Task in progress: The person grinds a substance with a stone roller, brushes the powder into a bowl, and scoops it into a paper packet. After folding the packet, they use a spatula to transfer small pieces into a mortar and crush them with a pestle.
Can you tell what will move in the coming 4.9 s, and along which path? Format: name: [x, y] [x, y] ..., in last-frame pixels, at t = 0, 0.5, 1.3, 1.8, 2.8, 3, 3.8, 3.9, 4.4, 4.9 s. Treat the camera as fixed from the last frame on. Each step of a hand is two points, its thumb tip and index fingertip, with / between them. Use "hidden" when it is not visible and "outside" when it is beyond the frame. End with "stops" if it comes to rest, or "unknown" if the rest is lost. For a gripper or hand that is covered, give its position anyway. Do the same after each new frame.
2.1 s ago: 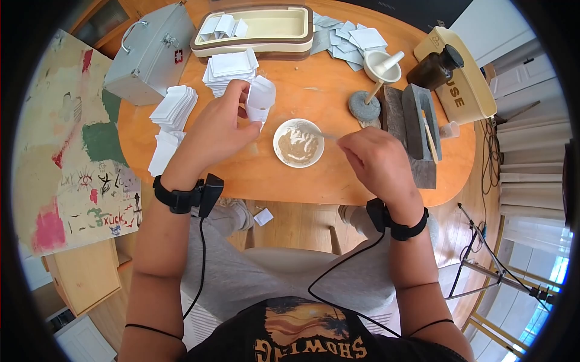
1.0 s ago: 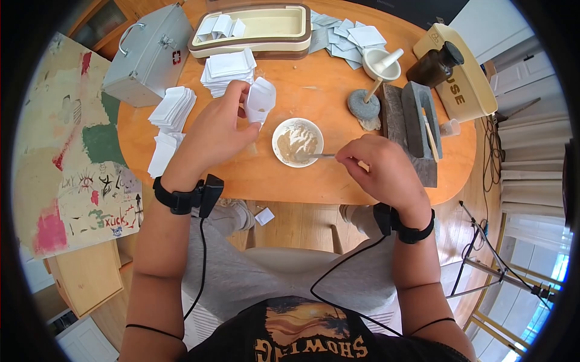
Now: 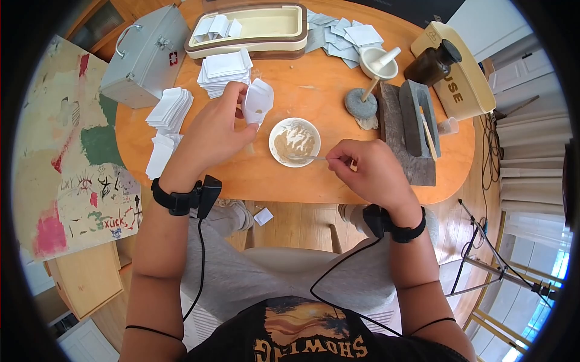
white paper packet: [257, 101] [257, 104] [270, 110] [260, 102] stops
thin metal spatula: [314, 158] [314, 138] [317, 107] [317, 151] [318, 135] [313, 133] [310, 128] [309, 135] [308, 141] [321, 133]
right hand: [333, 161]/[334, 158] [338, 143]/[338, 140] [353, 131]/[351, 125] [336, 152]/[338, 150] [341, 142]/[337, 137] [337, 141]/[335, 135] [338, 135]/[333, 128] [335, 138]/[328, 131] [333, 146]/[324, 139] [349, 137]/[344, 130]

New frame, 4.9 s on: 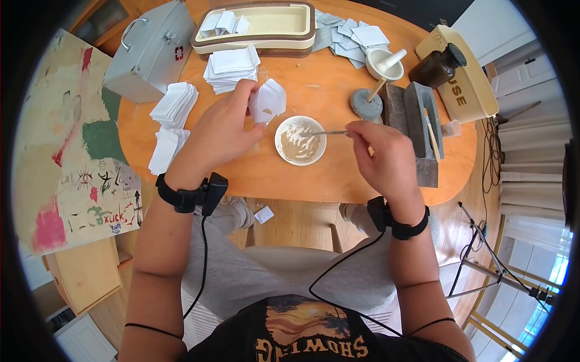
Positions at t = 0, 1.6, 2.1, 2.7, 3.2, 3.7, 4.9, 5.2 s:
white paper packet: [267, 101] [268, 101] [268, 101] [268, 103] [276, 108] [288, 117] [273, 101] [271, 101]
thin metal spatula: [328, 132] [337, 141] [325, 156] [321, 143] [346, 123] [324, 119] [311, 143] [312, 138]
left hand: [261, 124]/[257, 91] [261, 124]/[256, 90] [261, 125]/[257, 91] [260, 125]/[255, 92] [263, 128]/[263, 96] [275, 137]/[276, 103] [265, 125]/[263, 91] [265, 125]/[260, 93]
right hand: [355, 136]/[351, 130] [365, 146]/[363, 144] [347, 152]/[343, 151] [344, 143]/[335, 142] [379, 129]/[369, 127] [361, 135]/[352, 127] [339, 150]/[331, 143] [342, 145]/[333, 138]

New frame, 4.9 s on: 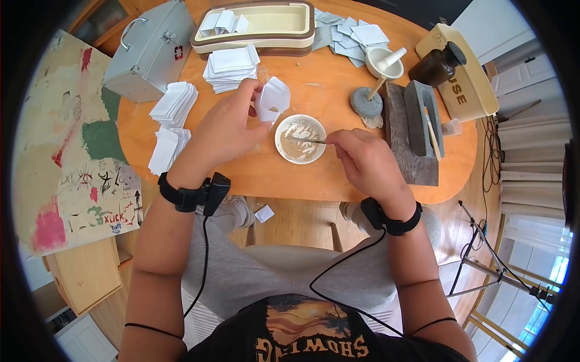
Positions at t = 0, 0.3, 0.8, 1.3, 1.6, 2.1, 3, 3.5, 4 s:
thin metal spatula: [311, 141] [312, 136] [315, 143] [335, 132] [329, 140] [330, 148] [328, 134] [311, 133] [313, 132]
right hand: [340, 149]/[331, 142] [342, 144]/[333, 137] [345, 149]/[335, 143] [364, 143]/[356, 136] [357, 161]/[358, 159] [356, 161]/[357, 161] [351, 144]/[344, 137] [341, 149]/[332, 139] [342, 146]/[335, 137]

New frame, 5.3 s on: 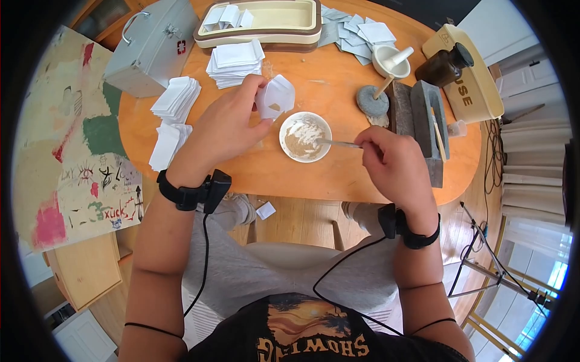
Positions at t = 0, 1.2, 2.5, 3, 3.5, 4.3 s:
white paper packet: [275, 97] [281, 101] [289, 92] [309, 101] [329, 136] [326, 137]
thin metal spatula: [341, 143] [337, 107] [324, 137] [328, 139] hidden hidden
left hand: [266, 120]/[263, 86] [269, 121]/[266, 87] [290, 122]/[282, 84] [314, 133]/[304, 94] [317, 129]/[310, 112] [314, 115]/[308, 117]
right hand: [366, 147]/[362, 143] [373, 113]/[361, 114] [344, 150]/[344, 139] [340, 133]/[356, 112] [336, 128]/[339, 121] [346, 124]/[348, 110]

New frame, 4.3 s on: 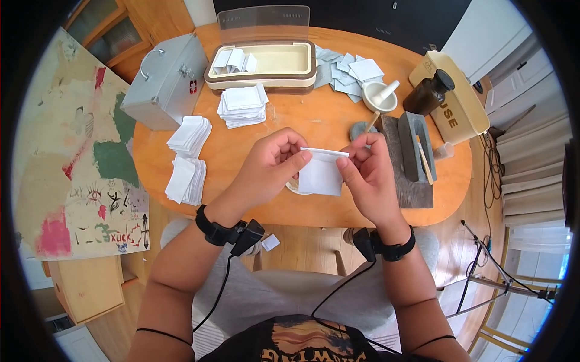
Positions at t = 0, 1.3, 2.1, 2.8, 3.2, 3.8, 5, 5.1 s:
left hand: [311, 154]/[306, 156] [312, 166]/[310, 161] [308, 156]/[315, 149] [312, 158]/[319, 150] [306, 149]/[307, 152] [307, 155]/[308, 153] [312, 160]/[312, 156] [311, 161]/[312, 156]
right hand: [337, 160]/[339, 148] [340, 156]/[337, 150] [348, 165]/[339, 154] [348, 167]/[339, 158] [336, 166]/[332, 163] [337, 161]/[333, 154] [340, 160]/[335, 156] [340, 158]/[337, 153]

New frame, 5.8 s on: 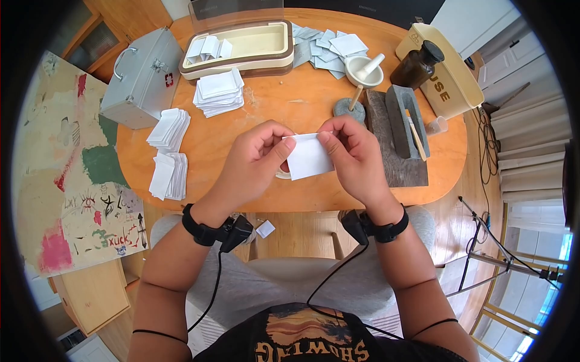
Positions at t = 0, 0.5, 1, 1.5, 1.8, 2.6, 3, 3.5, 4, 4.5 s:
left hand: [294, 143]/[293, 144] [285, 136]/[293, 135] [282, 138]/[292, 135] [291, 147]/[291, 144] [289, 143]/[288, 142] [284, 143]/[287, 138] [288, 141]/[293, 134] [288, 139]/[294, 138] [290, 145]/[293, 140] [296, 148]/[302, 146]
right hand: [318, 137]/[320, 137] [318, 137]/[313, 134] [320, 141]/[314, 135] [318, 141]/[313, 134] [318, 140]/[315, 133] [317, 145]/[311, 138] [317, 141]/[314, 135] [318, 140]/[312, 136] [313, 144]/[307, 140] [322, 149]/[312, 142]

